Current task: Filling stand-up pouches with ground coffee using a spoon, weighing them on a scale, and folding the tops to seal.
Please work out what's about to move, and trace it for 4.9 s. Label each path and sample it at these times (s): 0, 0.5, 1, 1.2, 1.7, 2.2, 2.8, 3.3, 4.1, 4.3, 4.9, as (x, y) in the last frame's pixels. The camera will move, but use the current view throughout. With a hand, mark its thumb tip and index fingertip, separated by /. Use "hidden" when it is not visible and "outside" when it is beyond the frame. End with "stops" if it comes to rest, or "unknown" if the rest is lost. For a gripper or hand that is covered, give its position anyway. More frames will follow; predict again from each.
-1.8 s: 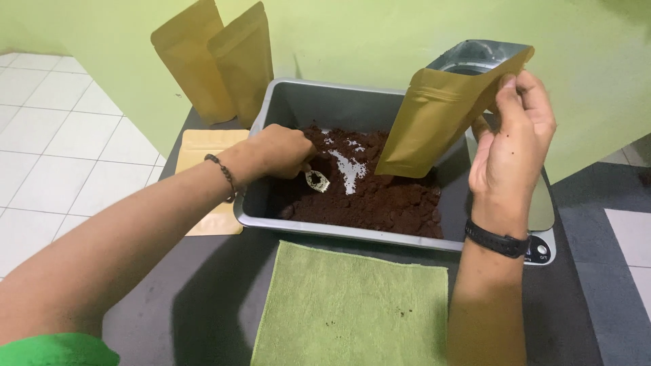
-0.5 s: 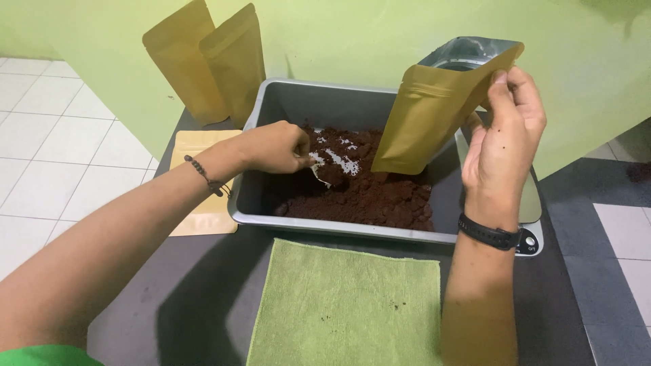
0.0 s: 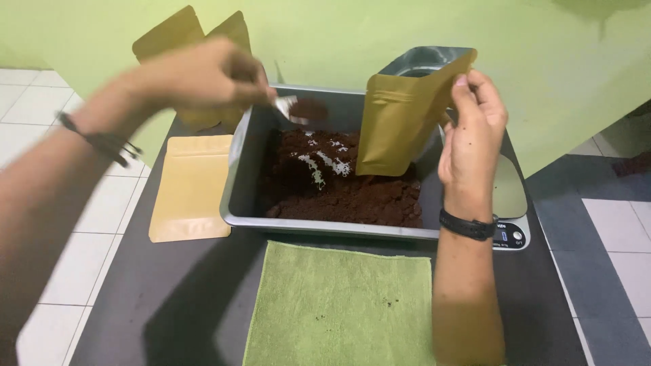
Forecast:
white plastic spoon: (284, 104) (363, 36) (372, 42) (376, 45) (334, 54) (354, 52) (358, 49) (372, 56) (293, 166) (303, 174) (293, 161)
open foil-lined kraft pouch: (405, 114) (392, 118) (392, 120) (389, 114) (390, 111) (380, 107) (391, 98) (395, 99) (419, 92) (424, 92) (430, 94)
left hand: (278, 94)/(262, 108) (359, 21)/(322, 41) (360, 47)/(369, 56) (347, 33)/(343, 34) (336, 89)/(337, 88) (356, 80)/(361, 81) (367, 75)/(365, 96) (374, 82)/(374, 94) (276, 162)/(276, 168) (287, 172)/(282, 179) (287, 148)/(271, 153)
right hand: (459, 80)/(457, 78) (444, 78)/(440, 82) (444, 77)/(442, 79) (444, 78)/(443, 77) (445, 78)/(441, 78) (416, 78)/(404, 63) (345, 123)/(409, 57) (351, 117)/(443, 50) (376, 114)/(463, 47) (380, 115)/(468, 50) (383, 115)/(471, 48)

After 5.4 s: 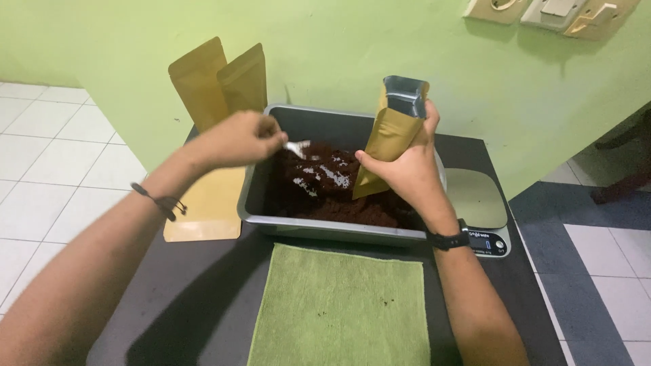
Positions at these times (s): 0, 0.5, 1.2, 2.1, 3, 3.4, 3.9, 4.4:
white plastic spoon: (292, 146) (341, 82) (366, 104) (276, 172) (275, 193) (276, 194) (278, 195) (272, 202)
open foil-lined kraft pouch: (392, 134) (369, 150) (370, 152) (530, 148) (513, 163) stops
left hand: (287, 138)/(279, 148) (330, 67)/(298, 83) (355, 89)/(343, 86) (276, 168)/(266, 177) (273, 190)/(263, 199) (275, 192)/(265, 201) (276, 192)/(266, 203) (268, 201)/(259, 208)
right hand: (358, 154)/(427, 94) (337, 165)/(411, 115) (338, 167)/(413, 119) (493, 149)/(595, 133) (628, 172)/(627, 160) outside outside outside

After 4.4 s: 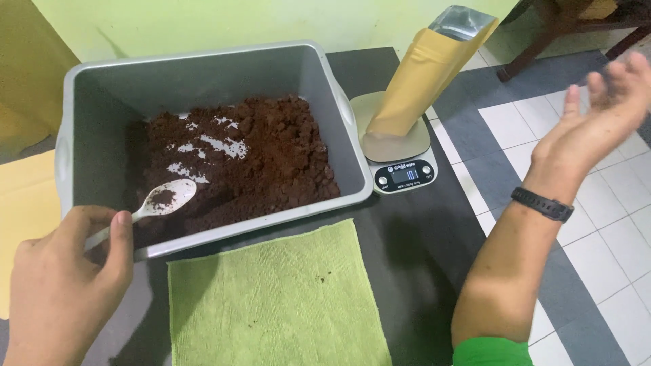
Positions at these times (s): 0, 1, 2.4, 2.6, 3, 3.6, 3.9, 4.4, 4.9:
white plastic spoon: (139, 213) (149, 233) (178, 227) stops
open foil-lined kraft pouch: (425, 75) (474, 30) (285, 290) (282, 288) (275, 290) (278, 303) (278, 311) (277, 336) (280, 339)
left hand: (122, 221)/(116, 232) (119, 216)/(111, 222) (212, 349)/(214, 338) (202, 352)/(209, 342) (205, 363)/(210, 353) outside outside outside outside
right hand: (629, 87)/(627, 62) (544, 2)/(560, 9) (325, 301)/(321, 301) (326, 303)/(325, 310) (318, 304)/(309, 297) (320, 313)/(307, 318) (313, 332)/(318, 336) (336, 334)/(331, 337) (336, 334)/(328, 331)

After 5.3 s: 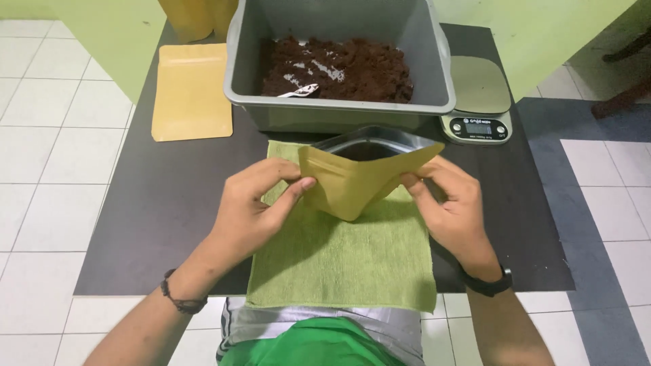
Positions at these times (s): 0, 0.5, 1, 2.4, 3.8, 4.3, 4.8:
open foil-lined kraft pouch: (359, 177) (354, 187) (361, 178) (356, 184) (362, 179) (355, 234) (353, 234)
left hand: (305, 184)/(311, 185) (307, 203)/(310, 200) (270, 181)/(273, 176) (170, 116)/(165, 111) (308, 190)/(314, 185) (297, 233)/(313, 230) (293, 233)/(310, 232)
right hand: (405, 177)/(396, 179) (387, 198)/(379, 196) (391, 200)/(382, 194) (392, 194)/(389, 189) (402, 186)/(398, 197) (400, 239)/(390, 214) (397, 254)/(390, 228)

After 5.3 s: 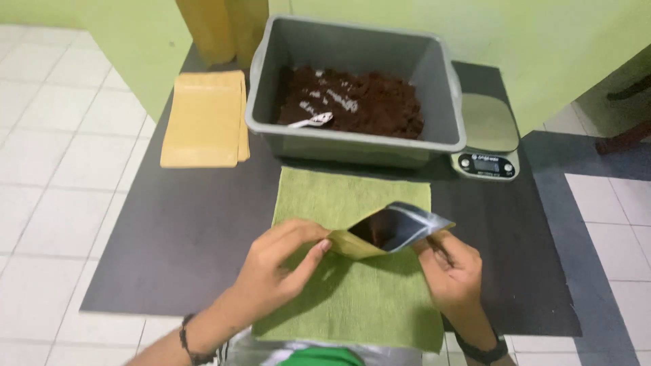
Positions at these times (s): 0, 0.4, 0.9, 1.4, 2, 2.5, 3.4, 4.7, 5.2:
open foil-lined kraft pouch: (380, 234) (375, 223) (368, 215) (367, 215) (368, 210) (368, 220) (372, 208) (374, 210) (381, 209)
left hand: (326, 247)/(329, 241) (327, 229)/(329, 225) (322, 214)/(324, 212) (321, 210)/(324, 205) (321, 200)/(327, 193) (362, 190)/(363, 144) (365, 64)/(360, 77) (339, 196)/(340, 187) (345, 183)/(344, 178)
right hand: (416, 244)/(412, 233) (424, 228)/(417, 220) (420, 220)/(413, 216) (417, 213)/(411, 214) (424, 200)/(419, 201) (422, 204)/(416, 207) (430, 198)/(424, 195) (431, 198)/(420, 195) (437, 185)/(431, 201)

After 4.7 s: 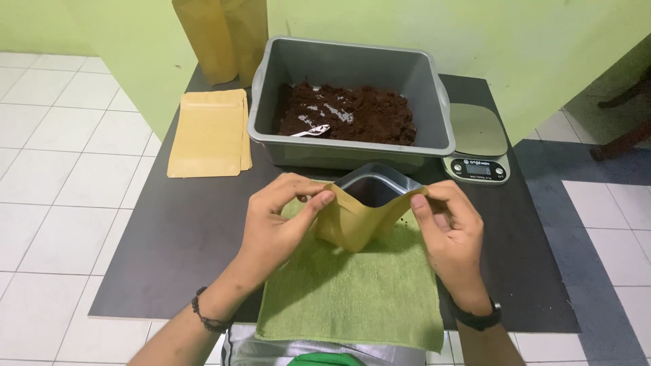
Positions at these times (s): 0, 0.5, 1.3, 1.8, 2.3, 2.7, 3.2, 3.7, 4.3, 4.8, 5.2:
open foil-lined kraft pouch: (366, 211) (372, 211) (382, 197) (375, 210) (377, 205) (373, 215) (370, 218) (367, 229) (371, 282) (364, 215) (369, 214)
left hand: (332, 199)/(333, 190) (337, 186)/(336, 182) (344, 188)/(348, 182) (337, 204)/(344, 201) (327, 214)/(335, 211) (321, 222)/(329, 222) (314, 239)/(322, 233) (311, 242)/(320, 237) (312, 251)/(324, 252) (314, 233)/(322, 227) (320, 230)/(325, 225)
right hand: (419, 198)/(409, 196) (424, 187)/(420, 202) (427, 181)/(418, 191) (413, 204)/(403, 209) (413, 216)/(401, 215) (408, 222)/(398, 218) (402, 238)/(390, 235) (404, 247)/(390, 242) (395, 264)/(391, 247) (396, 231)/(392, 241) (394, 234)/(391, 239)

